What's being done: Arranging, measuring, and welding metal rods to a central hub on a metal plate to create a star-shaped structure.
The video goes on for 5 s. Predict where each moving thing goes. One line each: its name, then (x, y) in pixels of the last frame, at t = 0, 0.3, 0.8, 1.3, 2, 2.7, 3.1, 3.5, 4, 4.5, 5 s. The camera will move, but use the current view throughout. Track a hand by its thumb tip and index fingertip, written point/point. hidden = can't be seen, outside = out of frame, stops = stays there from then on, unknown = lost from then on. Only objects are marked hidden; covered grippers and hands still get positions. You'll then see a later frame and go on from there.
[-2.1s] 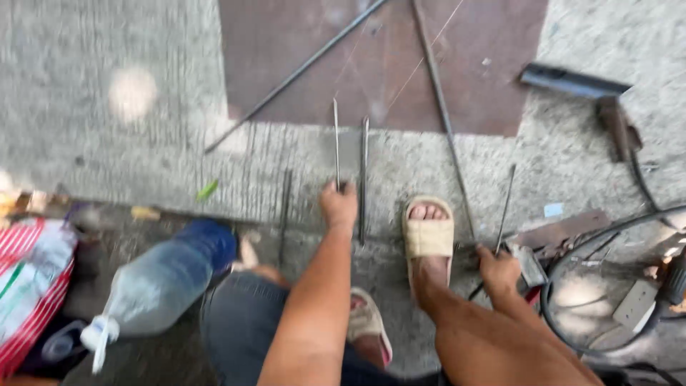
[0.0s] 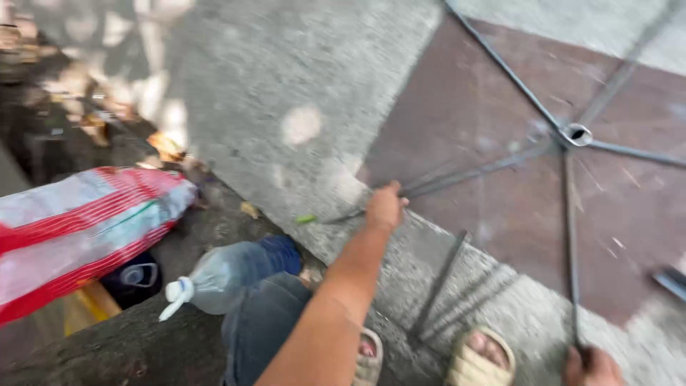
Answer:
five-spoke metal star frame with pipe hub: (577, 135) (561, 146) (558, 144) (592, 158) (575, 126) (555, 124) (553, 128) (552, 125) (580, 130) stops
short thin metal rod: (418, 180) (449, 211) (473, 222) (492, 223) (492, 223) (478, 218) (482, 219) (480, 224) (501, 229) stops
left hand: (407, 205)/(403, 199) (440, 213)/(437, 210) (465, 224)/(474, 208) (418, 206)/(412, 197) (410, 203)/(410, 198) (462, 213)/(462, 211) (463, 210)/(464, 212) (463, 216)/(462, 215) (405, 192)/(405, 175) (420, 241)/(408, 200) (427, 247)/(413, 202)
right hand: (572, 367)/(587, 364) (556, 359)/(569, 360) (556, 354)/(568, 354) (600, 380)/(614, 383) (581, 359)/(595, 368) (561, 347)/(573, 357) (562, 355)/(576, 365) (569, 351)/(580, 364) (575, 365)/(594, 374) outside (498, 294)/(528, 277)

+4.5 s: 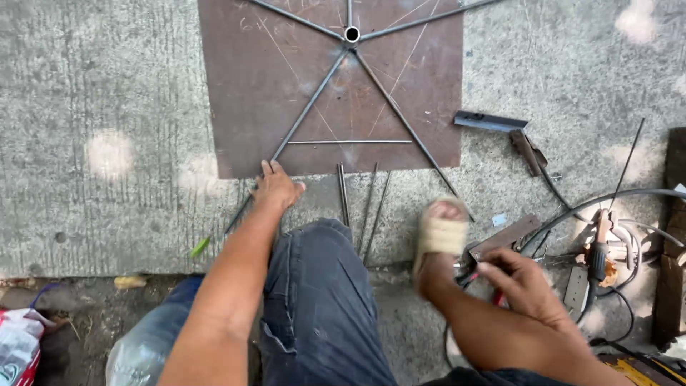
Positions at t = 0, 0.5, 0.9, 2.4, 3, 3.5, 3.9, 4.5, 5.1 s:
left hand: (303, 193)/(271, 169) (311, 195)/(276, 168) (321, 184)/(298, 142) (328, 179)/(312, 146) (335, 185)/(320, 144) (333, 183)/(318, 146) (333, 180)/(318, 144) (331, 186)/(318, 152) (334, 191)/(319, 150)
right hand: (481, 275)/(478, 267) (376, 192)/(386, 167) (345, 170)/(367, 145) (351, 175)/(375, 146) (353, 175)/(376, 144) (353, 172)/(375, 141) (427, 172)/(417, 146) (372, 177)/(392, 150) (372, 171)/(393, 148)

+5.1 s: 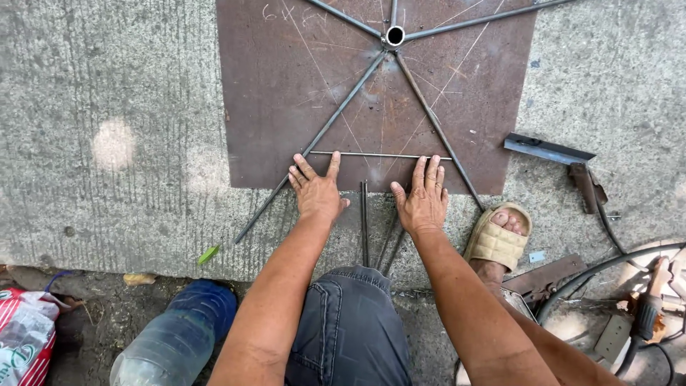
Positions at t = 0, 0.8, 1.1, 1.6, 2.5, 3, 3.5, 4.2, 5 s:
short thin metal rod: (366, 231) (366, 231) (366, 231) (366, 219) (472, 112) (493, 85) (490, 88) (478, 83) (509, 89)
left hand: (346, 203)/(333, 153) (346, 204)/(333, 152) (346, 199)/(332, 151) (336, 177)/(336, 144) (322, 192)/(331, 153) (332, 187)/(337, 151) (324, 185)/(333, 148) (324, 183)/(336, 148) (323, 174)/(335, 149)
right hand: (392, 185)/(422, 159) (388, 184)/(421, 158) (386, 183)/(420, 157) (358, 238)/(368, 240) (472, 109)/(480, 109) (477, 105)/(482, 107) (482, 105)/(487, 106) (471, 97)/(477, 97) (496, 116)/(501, 117)

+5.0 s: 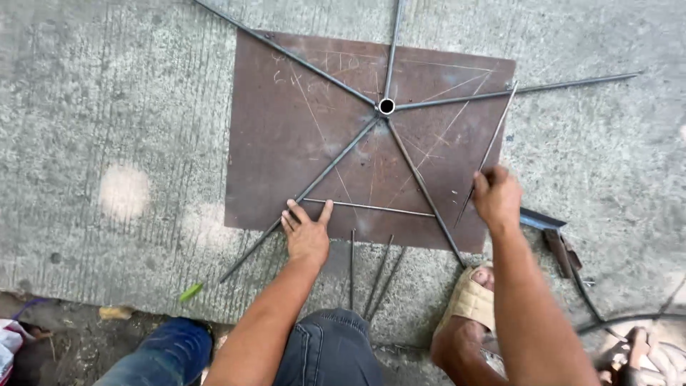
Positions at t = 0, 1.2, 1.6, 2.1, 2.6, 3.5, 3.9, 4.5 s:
short thin metal rod: (487, 153) (419, 277) (417, 278) (410, 274) stops
right hand: (477, 175)/(482, 177) (410, 282)/(418, 282) (409, 283)/(417, 284) (402, 282)/(415, 275) (401, 290)/(410, 294) stops

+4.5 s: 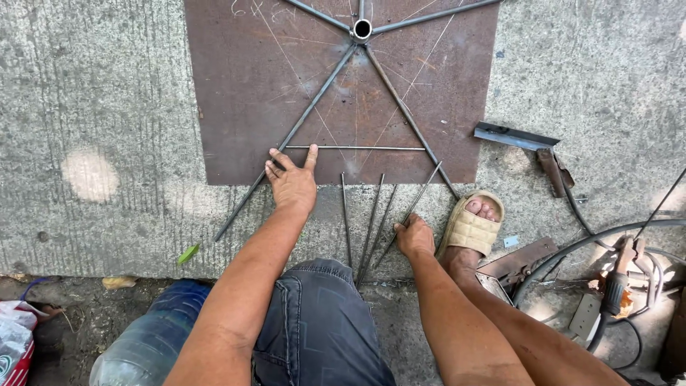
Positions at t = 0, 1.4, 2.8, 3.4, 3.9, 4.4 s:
short thin metal rod: (408, 213) (375, 162) (388, 154) (470, 44) (456, 84) (473, 86)
right hand: (397, 226)/(404, 230) (359, 160)/(364, 162) (372, 158)/(376, 160) (458, 71)/(464, 71) (453, 98)/(458, 101) (466, 104)/(474, 103)

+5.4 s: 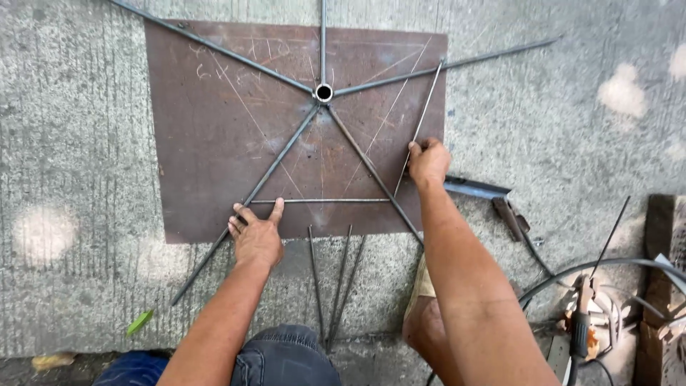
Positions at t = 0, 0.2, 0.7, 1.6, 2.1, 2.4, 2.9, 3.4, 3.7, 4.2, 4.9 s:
short thin metal rod: (320, 200) (321, 201) (320, 199) (329, 197) (337, 207) (331, 207) (328, 203) (325, 203) (330, 208) stops
left hand: (269, 238)/(277, 201) (272, 239)/(280, 201) (268, 234)/(279, 201) (279, 230)/(287, 198) (284, 232)/(293, 207) (282, 231)/(291, 207) (279, 241)/(287, 209) (274, 240)/(283, 205) (278, 234)/(287, 209) stops
right hand: (413, 145)/(419, 148) (416, 147)/(420, 150) (407, 157)/(415, 161) (410, 155)/(414, 156) (416, 165)/(423, 165) (410, 164)/(415, 163) stops

